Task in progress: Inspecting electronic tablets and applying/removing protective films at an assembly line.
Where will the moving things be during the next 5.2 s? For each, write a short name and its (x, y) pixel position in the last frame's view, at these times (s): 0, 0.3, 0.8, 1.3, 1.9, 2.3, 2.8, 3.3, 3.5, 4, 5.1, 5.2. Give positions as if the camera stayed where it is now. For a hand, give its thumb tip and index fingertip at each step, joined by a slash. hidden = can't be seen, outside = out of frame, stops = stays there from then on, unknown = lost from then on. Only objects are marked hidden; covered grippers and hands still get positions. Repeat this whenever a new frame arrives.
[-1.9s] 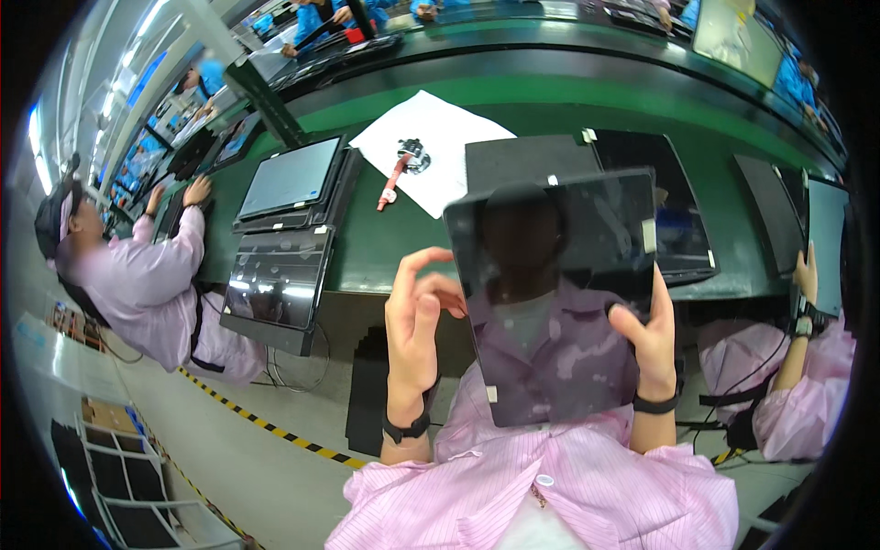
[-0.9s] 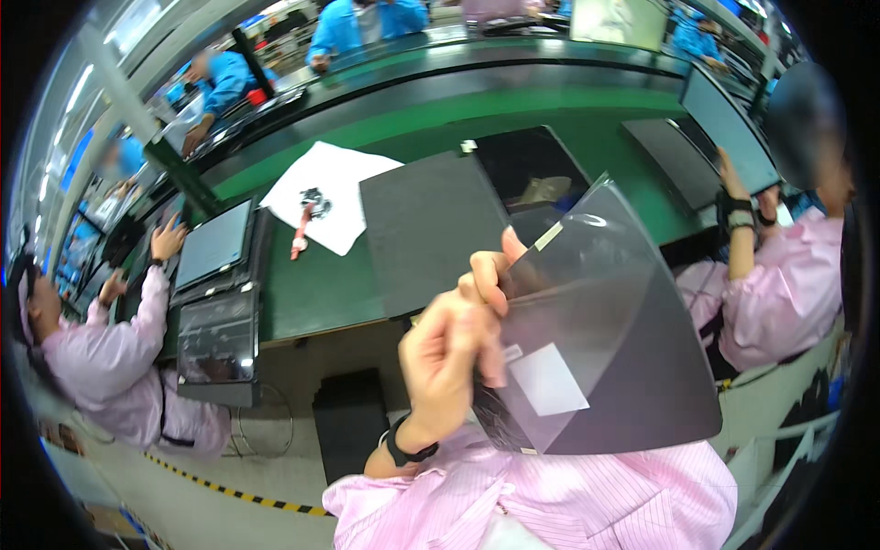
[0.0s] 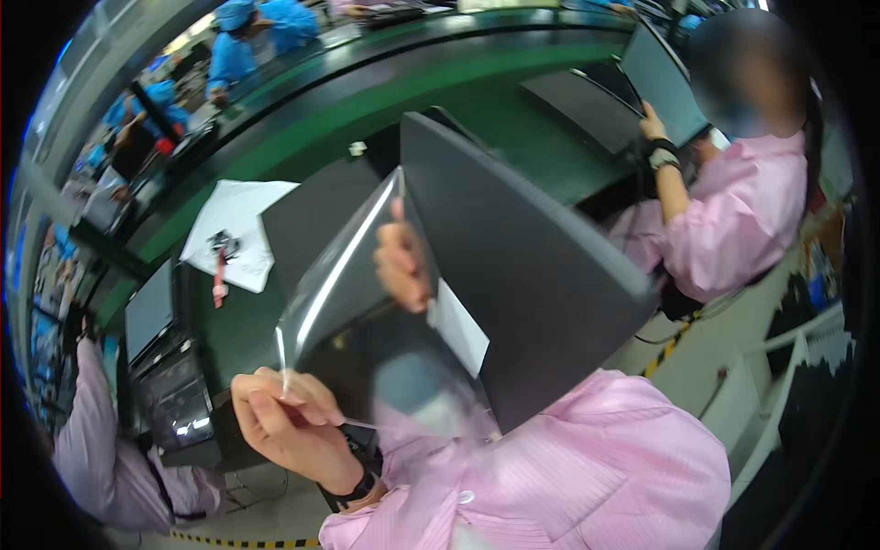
dark-screen tablet with gray back: (516, 275) (382, 322) (397, 358) (330, 333) (312, 386) (289, 420) (312, 442) (310, 462) (312, 456) (309, 445) (271, 383) (274, 383)
clear protective film: (378, 323) hidden hidden hidden hidden (302, 411) (319, 405) (277, 399) (263, 403) (248, 401) (268, 369) (273, 371)
left hand: (240, 386)/(283, 400) (268, 450)/(296, 427) (285, 311)/(288, 269) (204, 341)/(244, 338) (147, 393)/(198, 381) (152, 411)/(198, 390) (137, 402)/(198, 397) (145, 410)/(189, 415) (150, 416)/(182, 421) (147, 419)/(185, 412) (211, 373)/(216, 364) (212, 375)/(217, 366)
right hand: (408, 207)/(403, 269) (380, 195)/(421, 240) (361, 302)/(413, 281) (320, 333)/(342, 303) (424, 366)/(410, 369) (462, 460)/(434, 429) (336, 324)/(337, 328) (267, 290)/(275, 284) (238, 300)/(245, 288) (270, 309)/(271, 301) (368, 384)/(316, 356) (366, 378)/(319, 359)

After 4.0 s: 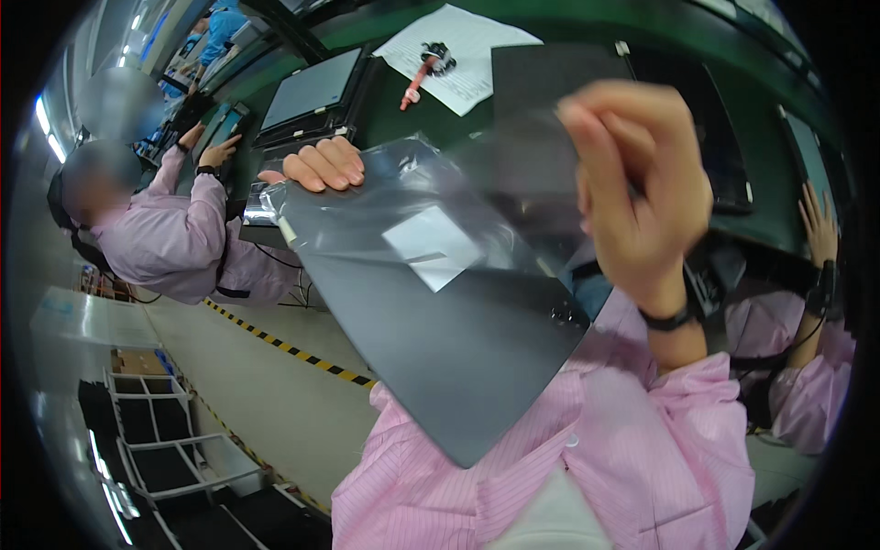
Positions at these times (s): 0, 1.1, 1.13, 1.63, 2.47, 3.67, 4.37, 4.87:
dark-screen tablet with gray back: (433, 289) (451, 203) (455, 206) (471, 234) (538, 50) (553, 56) (570, 76) outside
clear protective film: (454, 206) (457, 189) (461, 193) (479, 224) hidden hidden hidden hidden
black foam tray: (564, 76) (564, 76) (564, 76) (564, 76) (564, 76) (564, 76) (510, 79) (505, 19)
dark-screen tablet: (708, 124) (708, 124) (708, 124) (708, 124) (708, 124) (708, 124) (689, 103) (662, 38)
left hand: (258, 181)/(316, 189) (364, 165)/(375, 159) (364, 167)/(375, 161) (357, 180)/(379, 175) (374, 152)/(407, 121) (555, 228)/(548, 225) (475, 136)/(460, 116) (468, 152)/(455, 137)
right hand: (567, 122)/(569, 115) (612, 272)/(571, 205) (613, 265)/(571, 211) (620, 262)/(593, 227) (659, 33)/(626, 0) (628, 106)/(635, 76) (592, 226)/(562, 161) (609, 112)/(588, 60)

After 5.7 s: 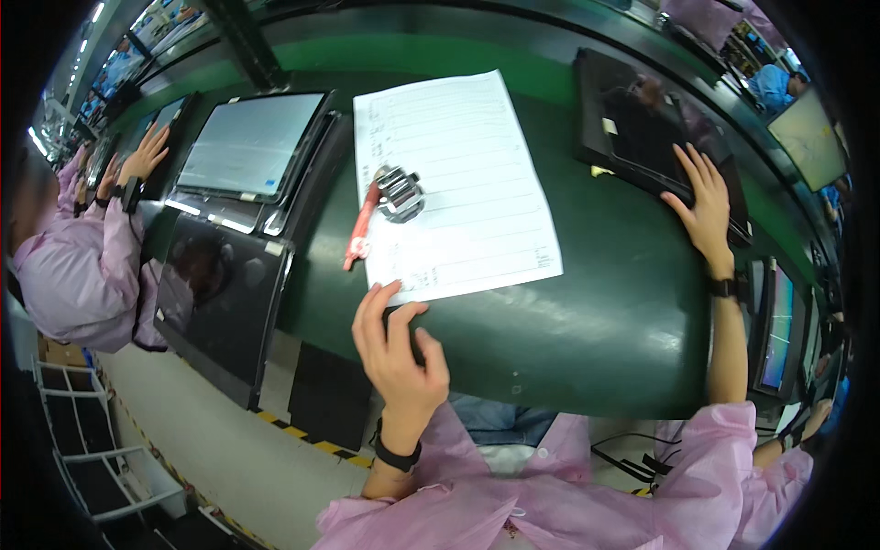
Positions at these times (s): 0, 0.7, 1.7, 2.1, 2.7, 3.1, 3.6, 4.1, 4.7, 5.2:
dark-screen tablet with gray back: (639, 117) (620, 64) (425, 44) stops
black foam tray: (626, 158) (618, 103) (506, 94) stops
dark-screen tablet: (722, 172) (711, 115) (552, 116) stops
black foam tray: (330, 396) (330, 396) (330, 396) (330, 396) (330, 396) (330, 396) (329, 392) (332, 386) (302, 407) (291, 455)
left hand: (418, 337)/(420, 312) (417, 336)/(417, 317) (318, 423)/(320, 420) (354, 409)/(355, 404) (370, 402)/(368, 394) (361, 425)/(349, 434) (355, 425)/(357, 430) (353, 421)/(360, 424) (307, 467)/(315, 458) (288, 510)/(292, 487)
right hand: (667, 194)/(682, 149) (638, 123)/(651, 90) (600, 150)/(595, 138) (397, 213)/(387, 163) (403, 212)/(390, 162) (400, 217)/(390, 164) (402, 217)/(394, 159) (400, 215)/(393, 158) (393, 210)/(387, 142) outside/(380, 528)

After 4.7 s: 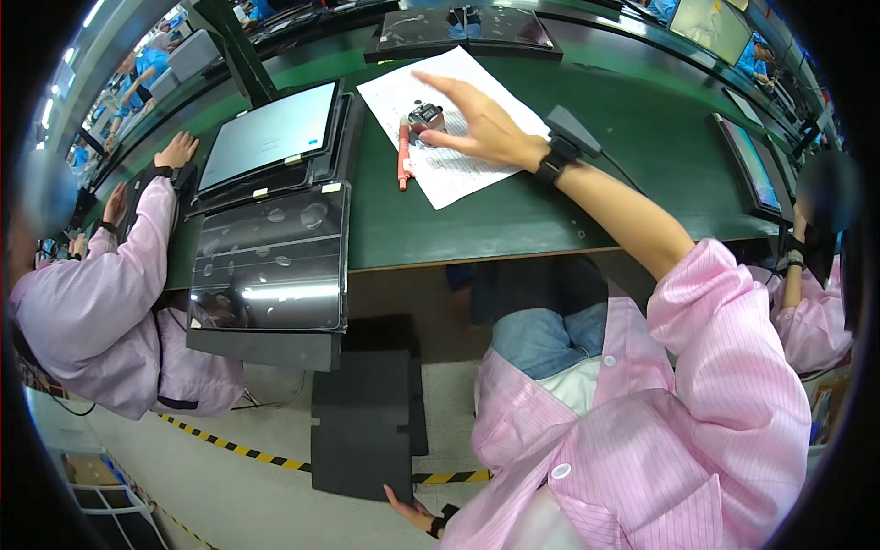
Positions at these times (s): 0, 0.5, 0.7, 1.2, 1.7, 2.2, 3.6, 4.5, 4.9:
black foam tray: (362, 423) (384, 432) (446, 255) (598, 174) (598, 174) (598, 174) (590, 189) (601, 126) (601, 126)
tablet with lit white screen: (270, 135) (270, 135) (270, 135) (270, 135) (270, 135) (269, 145) (624, 76) (631, 94) (633, 101)
tablet with colorful lock screen: hidden hidden hidden hidden hidden hidden (267, 129) (238, 145) (514, 75)
black foam tray: (418, 399) (418, 399) (418, 399) (418, 399) (418, 399) (418, 399) (418, 399) (418, 399) (384, 390)
left hand: (386, 492)/(390, 483) (388, 536)/(381, 511) (423, 488)/(421, 447) (320, 386)/(339, 364) (376, 333)/(402, 315) (438, 325)/(453, 317) (636, 287)/(633, 223) (444, 375)/(441, 370) (423, 440)/(428, 454)
right hand: (430, 126)/(418, 73) (621, 456)/(533, 425) (651, 266)/(641, 227) (683, 92)/(686, 87) (284, 204)/(265, 131) (307, 179)/(288, 150) (578, 115)/(569, 92) (319, 102)/(307, 99) (666, 132)/(639, 91)

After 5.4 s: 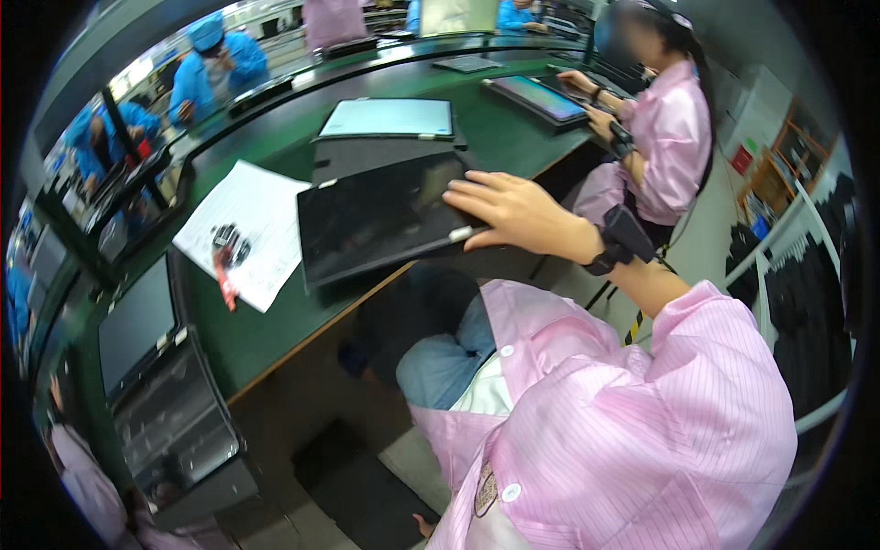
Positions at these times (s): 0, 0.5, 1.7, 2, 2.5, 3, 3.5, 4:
tablet with colorful lock screen: (385, 217) (381, 219) (391, 220) (391, 220) (391, 220) (389, 223) (371, 201) (413, 161)
black foam tray: (360, 495) hidden outside (158, 437) (163, 346) stops
left hand: (406, 493)/(419, 506) (406, 471)/(410, 485) outside outside (222, 525)/(275, 526) (376, 290)/(291, 284) (416, 209)/(318, 223) (513, 204)/(428, 159)
right hand: (474, 237)/(458, 195) (477, 247)/(467, 211) (534, 150)/(503, 149) (533, 151)/(504, 157) (506, 151)/(491, 155) (441, 174)/(430, 153) (431, 169)/(422, 136) (452, 145)/(426, 150)

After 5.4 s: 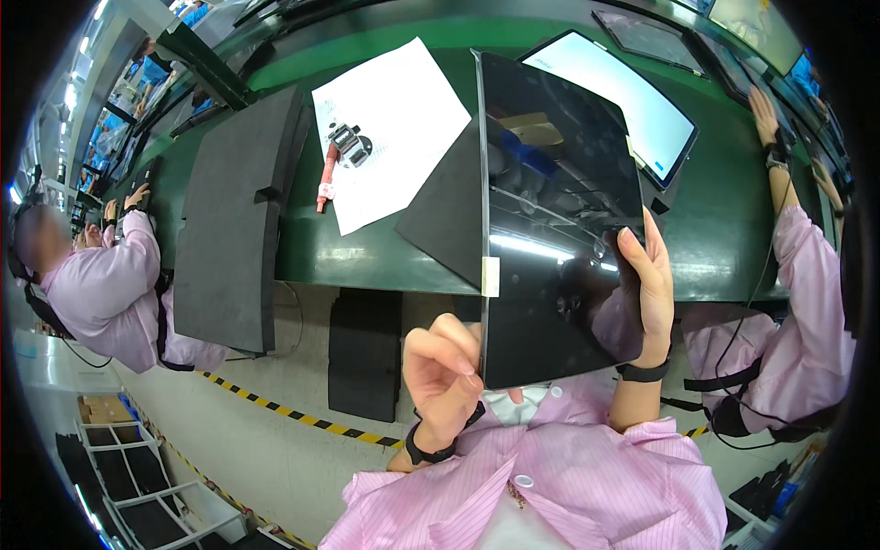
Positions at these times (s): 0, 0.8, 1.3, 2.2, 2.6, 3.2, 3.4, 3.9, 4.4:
tablet with colorful lock screen: (561, 220) (562, 219) (557, 220) (557, 221) (558, 213) (555, 217) (555, 218) (546, 229) (538, 237)
left hand: (474, 385)/(455, 363) (478, 370)/(478, 342) (448, 358)/(503, 329) (502, 385)/(461, 339) (488, 362)/(468, 338) (488, 364)/(435, 328) (489, 367)/(435, 339) (503, 373)/(429, 349) (526, 381)/(446, 346)
right hand: (620, 232)/(621, 195) (620, 235)/(622, 200) (619, 235)/(626, 200) (620, 235)/(622, 199) (618, 232)/(621, 199) (614, 232)/(618, 198) (611, 231)/(616, 197) (602, 233)/(608, 197) (593, 206)/(602, 207)

